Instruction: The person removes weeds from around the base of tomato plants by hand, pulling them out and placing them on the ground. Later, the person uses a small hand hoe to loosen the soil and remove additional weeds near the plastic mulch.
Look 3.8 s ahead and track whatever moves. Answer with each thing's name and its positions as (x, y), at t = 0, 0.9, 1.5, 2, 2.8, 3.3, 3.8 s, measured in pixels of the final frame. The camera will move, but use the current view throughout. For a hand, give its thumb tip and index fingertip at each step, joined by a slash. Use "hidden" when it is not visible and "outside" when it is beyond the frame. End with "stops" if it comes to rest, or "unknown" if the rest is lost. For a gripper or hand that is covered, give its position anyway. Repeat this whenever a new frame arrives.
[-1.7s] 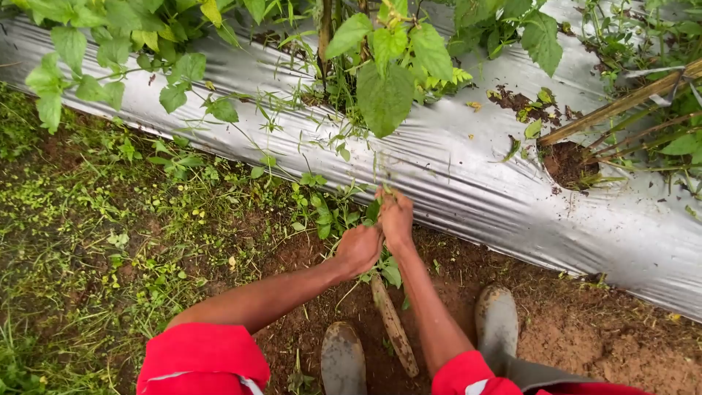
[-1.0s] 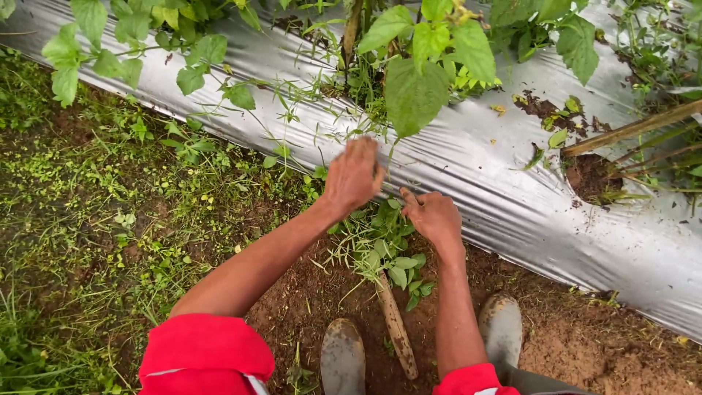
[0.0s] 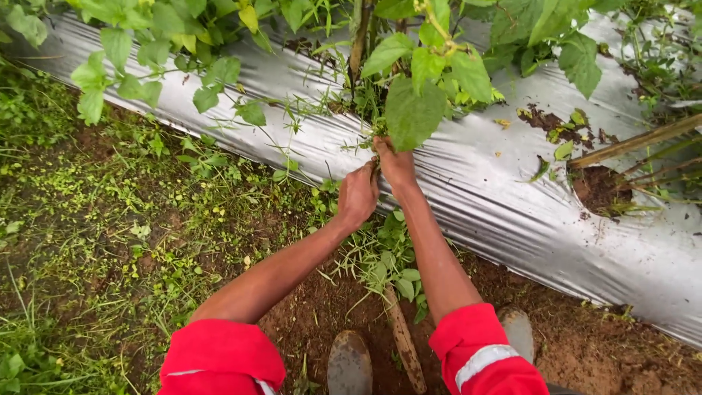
small grassy weed tuft: (371, 145) (382, 157) (393, 211) (363, 229) hidden hidden hidden
thin grassy weed bunch: (320, 108) (320, 108) (320, 108) (322, 104) (367, 146) (382, 171) (394, 233)
left hand: (375, 178)/(377, 177) (393, 227)/(392, 225) (383, 165)/(378, 162) (333, 117)/(318, 106) (367, 172)/(367, 172) (380, 196)/(381, 172) (402, 255)/(391, 255)
right hand: (373, 139)/(377, 137) (395, 155)/(387, 158) (406, 212)/(410, 210) (371, 218)/(367, 209) (362, 138)/(358, 139) (385, 162)/(377, 163) (414, 213)/(409, 210)

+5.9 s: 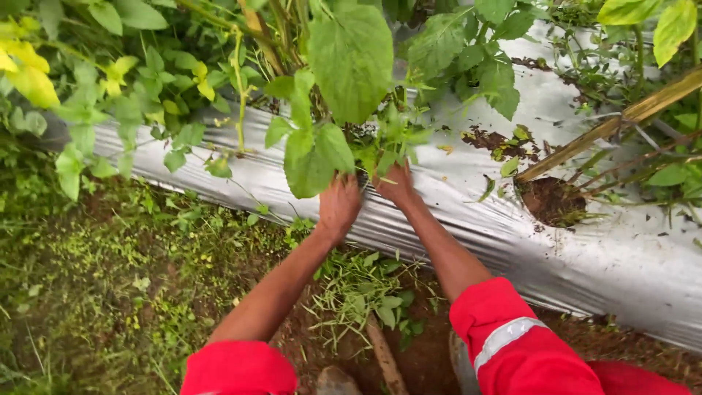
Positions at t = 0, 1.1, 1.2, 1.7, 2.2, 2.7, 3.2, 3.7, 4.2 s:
weed bunch with fern-like leaves: (397, 137) (398, 137) (397, 139) (405, 141) (393, 156) (350, 250) (349, 270) (345, 289) (345, 289)
handful of thin weed stems: hidden hidden hidden hidden hidden hidden (375, 189) (367, 184) (352, 199)
left hand: (357, 188)/(354, 174) (359, 203)/(356, 192) (360, 203)/(357, 193) (366, 207)/(364, 200) (361, 197)/(359, 192) (334, 195)/(330, 186) (353, 195)/(363, 181) (344, 203)/(354, 194) (353, 198)/(342, 174)
right hand: (365, 164)/(377, 153) (375, 161)/(373, 167) (378, 159)/(373, 161) (391, 152)/(385, 162) (395, 165)/(382, 168) (354, 263)/(348, 269) (338, 282)/(345, 284) (368, 292)/(337, 277) (352, 176)/(353, 184)

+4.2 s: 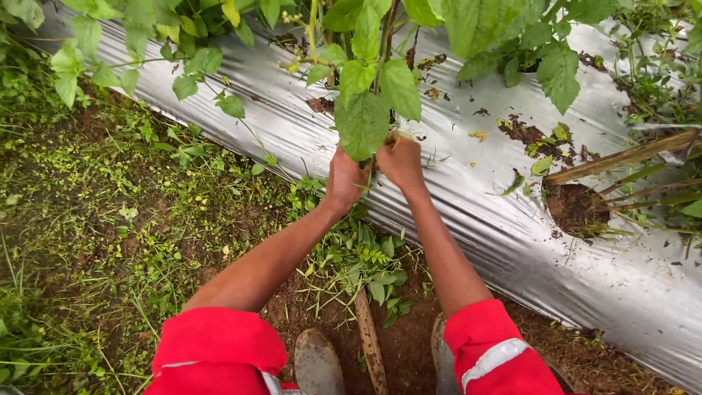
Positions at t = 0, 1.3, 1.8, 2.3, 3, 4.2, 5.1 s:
handful of thin weed stems: (370, 167) (372, 162) (372, 182) (342, 207) (335, 226) (335, 226) hidden
wispy grass clump: hidden hidden hidden hidden hidden (330, 116) (329, 153)
left hand: (372, 166)/(365, 138) (371, 165)/(369, 161) (378, 197)/(379, 197) (343, 211)/(335, 206) (354, 151)/(341, 104) (348, 129)/(344, 122) (338, 159)/(341, 175)
right hand: (377, 142)/(375, 150) (385, 134)/(386, 142) (373, 173)/(383, 187) (364, 218)/(353, 213) (379, 140)/(385, 111) (380, 129)/(381, 135) (379, 135)/(380, 132)

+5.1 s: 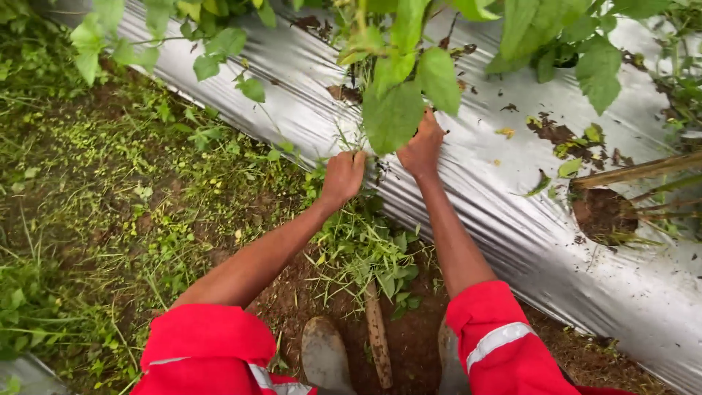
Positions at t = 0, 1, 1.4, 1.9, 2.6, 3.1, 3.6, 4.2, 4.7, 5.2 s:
wispy grass clump: (353, 148) (358, 232) (358, 232) (358, 232) (358, 232) hidden hidden hidden hidden hidden
left hand: (363, 155)/(364, 172) (376, 143)/(371, 120) (391, 127)/(389, 113) (378, 125)/(381, 120) (369, 147)/(370, 137) (377, 131)/(377, 127) (391, 131)/(392, 125) (387, 130)/(391, 126) (403, 117)/(391, 121) (371, 133)/(379, 124)
right hand: (408, 132)/(409, 129) (404, 128)/(401, 126) (414, 129)/(413, 134) (406, 140)/(419, 120) (408, 136)/(423, 116) (403, 134)/(405, 132) (402, 131)/(404, 132) (401, 123)/(405, 119) (399, 126)/(401, 127) (417, 127)/(412, 124)

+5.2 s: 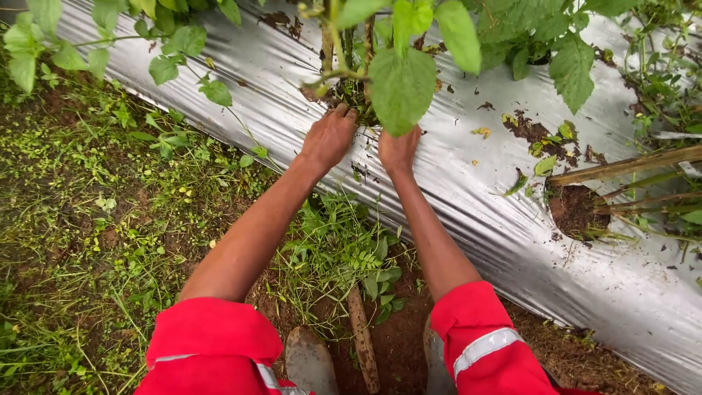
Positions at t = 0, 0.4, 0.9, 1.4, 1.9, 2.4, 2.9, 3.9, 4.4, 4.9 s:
small weeds with muddy roots: (360, 112) (352, 109) (357, 131) (355, 142) (348, 122) (347, 121) (360, 111) (350, 113) (348, 111) (339, 145)
left hand: (344, 131)/(352, 121) (344, 131)/(354, 121) (363, 144)/(355, 146) (356, 147)/(352, 149) (348, 126)/(350, 120) (347, 132)/(345, 137) (357, 119)/(358, 107) (357, 130)/(360, 118) (351, 125)/(353, 117) (342, 146)/(345, 150)
right hand: (391, 124)/(386, 121) (392, 120)/(383, 127) (390, 124)/(385, 126) (383, 119)/(384, 123) (364, 130)/(368, 132) (370, 129)/(366, 118) (397, 123)/(398, 114) (393, 112)/(398, 108) (397, 103)/(394, 109) (393, 104)/(392, 111)

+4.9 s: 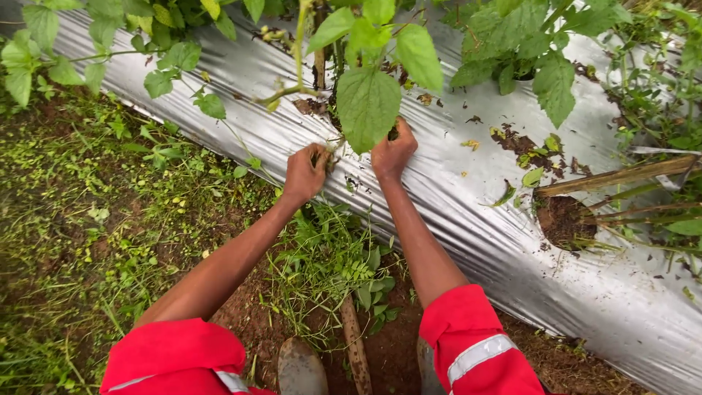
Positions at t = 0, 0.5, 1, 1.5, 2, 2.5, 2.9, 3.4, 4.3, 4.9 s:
small weeds with muddy roots: (327, 157) (347, 242) (336, 252) hidden hidden hidden hidden hidden hidden hidden
left hand: (331, 157)/(334, 161) (361, 246)/(343, 249) (346, 175)/(346, 170) (346, 126)/(344, 117) (344, 131)/(347, 120) (341, 103)/(335, 102) (338, 108)/(336, 105) (339, 111)/(340, 109) (343, 145)/(343, 133) (347, 138)/(343, 131)
right hand: (382, 117)/(381, 123) (378, 140)/(372, 148) (375, 155)/(376, 154) (364, 123)/(386, 107) (363, 130)/(384, 109) (364, 135)/(384, 109) (371, 135)/(388, 109) (372, 135)/(384, 113) (374, 143)/(376, 131) (367, 131)/(366, 133)

